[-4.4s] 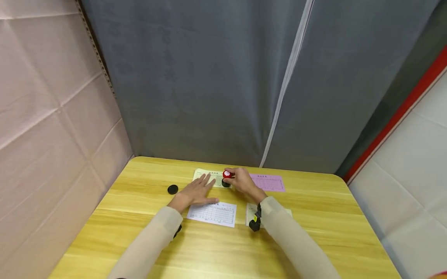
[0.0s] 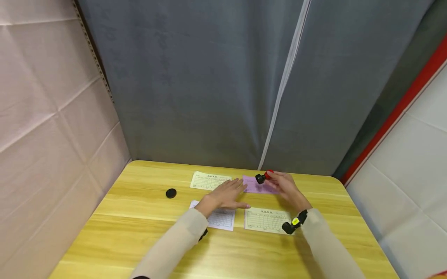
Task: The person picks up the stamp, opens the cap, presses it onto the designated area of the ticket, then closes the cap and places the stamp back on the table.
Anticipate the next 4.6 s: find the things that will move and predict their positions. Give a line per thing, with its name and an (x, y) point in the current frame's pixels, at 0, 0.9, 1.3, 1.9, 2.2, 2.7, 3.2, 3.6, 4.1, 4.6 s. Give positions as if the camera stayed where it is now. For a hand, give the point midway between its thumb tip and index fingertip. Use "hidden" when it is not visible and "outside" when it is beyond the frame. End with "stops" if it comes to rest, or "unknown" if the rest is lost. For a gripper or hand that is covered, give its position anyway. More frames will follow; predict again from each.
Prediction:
red and black stamp: hidden (279, 177) (282, 177) (282, 179) (282, 182) (279, 185) stops

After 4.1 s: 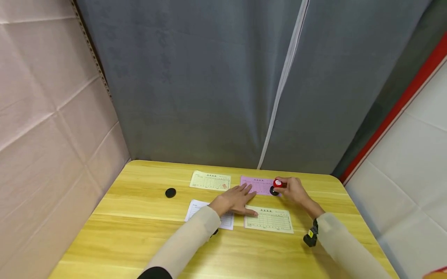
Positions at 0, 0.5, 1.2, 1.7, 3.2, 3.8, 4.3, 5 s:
red and black stamp: (276, 187) (276, 187) (276, 187) (276, 187) (289, 187) (293, 196) (293, 203) (291, 212)
right hand: (276, 185) (276, 185) (276, 185) (276, 185) (295, 184) (297, 193) (296, 199) (293, 208)

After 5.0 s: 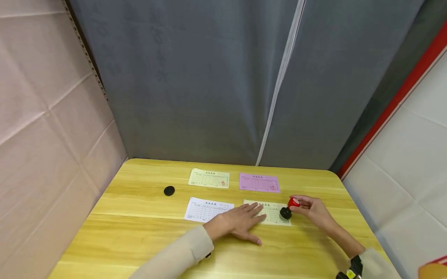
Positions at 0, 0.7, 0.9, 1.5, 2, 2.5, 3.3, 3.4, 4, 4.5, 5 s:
right hand: (292, 204) (286, 212) (285, 213) (285, 215) (284, 215) (284, 215) (284, 215) (284, 216) (285, 215) (290, 208) (291, 200)

